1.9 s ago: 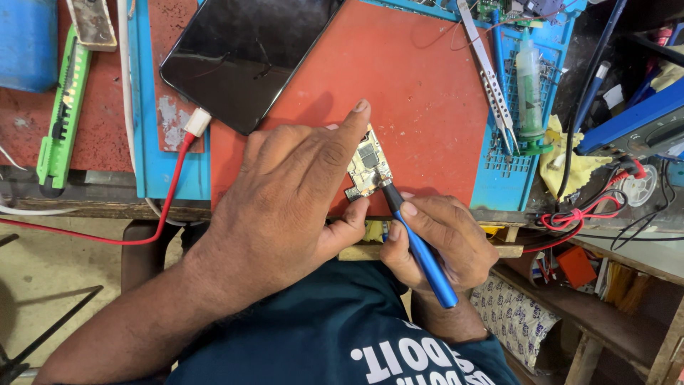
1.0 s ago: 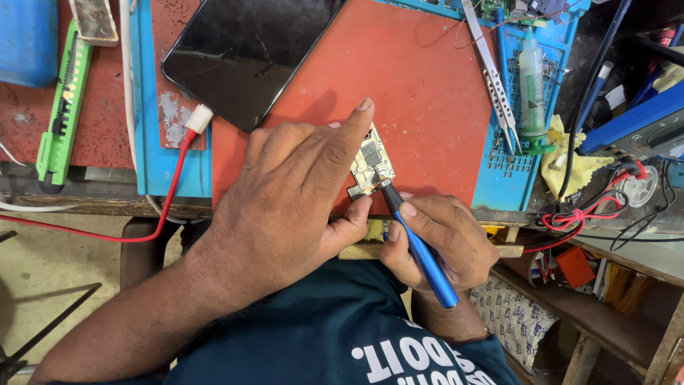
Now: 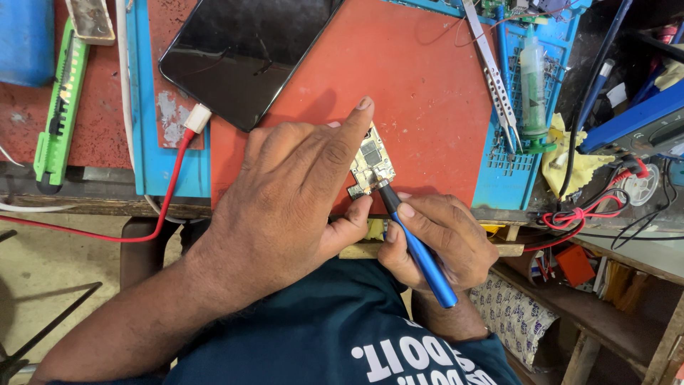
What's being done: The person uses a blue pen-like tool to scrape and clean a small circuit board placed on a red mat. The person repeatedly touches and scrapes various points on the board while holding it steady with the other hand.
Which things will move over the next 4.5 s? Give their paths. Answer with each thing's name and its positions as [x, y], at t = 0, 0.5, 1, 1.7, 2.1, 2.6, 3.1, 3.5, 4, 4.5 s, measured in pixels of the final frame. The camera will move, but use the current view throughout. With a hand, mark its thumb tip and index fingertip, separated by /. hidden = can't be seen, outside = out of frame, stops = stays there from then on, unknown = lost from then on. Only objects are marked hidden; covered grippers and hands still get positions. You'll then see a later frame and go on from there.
blue pen-like grinding tool: [415, 242] [418, 241] [421, 240] [420, 240] [417, 242] [415, 243] [455, 240] [469, 240] [447, 236] [442, 234]
small circuit board: [367, 160] [367, 159] [367, 160] [367, 160] [367, 160] [367, 160] [363, 163] [370, 164] [374, 173] [374, 172]
left hand: [369, 206]/[363, 108] [371, 204]/[364, 108] [371, 204]/[365, 108] [369, 204]/[364, 108] [370, 205]/[364, 109] [370, 205]/[364, 109] [373, 207]/[366, 108] [377, 218]/[374, 116] [374, 221]/[381, 126] [375, 221]/[380, 129]
right hand: [390, 220]/[407, 204] [394, 219]/[410, 203] [398, 217]/[414, 200] [395, 218]/[412, 202] [391, 220]/[408, 204] [392, 222]/[408, 207] [442, 247]/[448, 209] [484, 260]/[461, 212] [411, 206]/[432, 192] [408, 203]/[425, 191]

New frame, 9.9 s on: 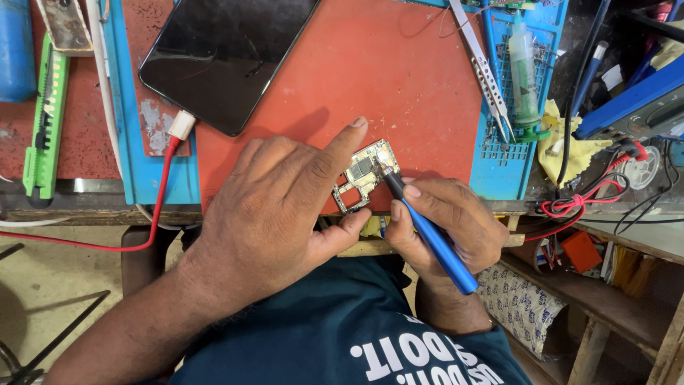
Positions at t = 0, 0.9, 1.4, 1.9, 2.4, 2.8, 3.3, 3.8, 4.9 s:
blue pen-like grinding tool: [427, 228] [427, 227] [425, 228] [428, 227] [440, 230] [461, 247] [422, 248] [422, 248] [438, 247]
right hand: [394, 197]/[410, 188] [394, 197]/[409, 188] [392, 197]/[407, 189] [396, 197]/[410, 188] [410, 203]/[428, 193] [444, 243]/[445, 210] [390, 224]/[408, 212] [391, 222]/[409, 211] [423, 229]/[428, 208]

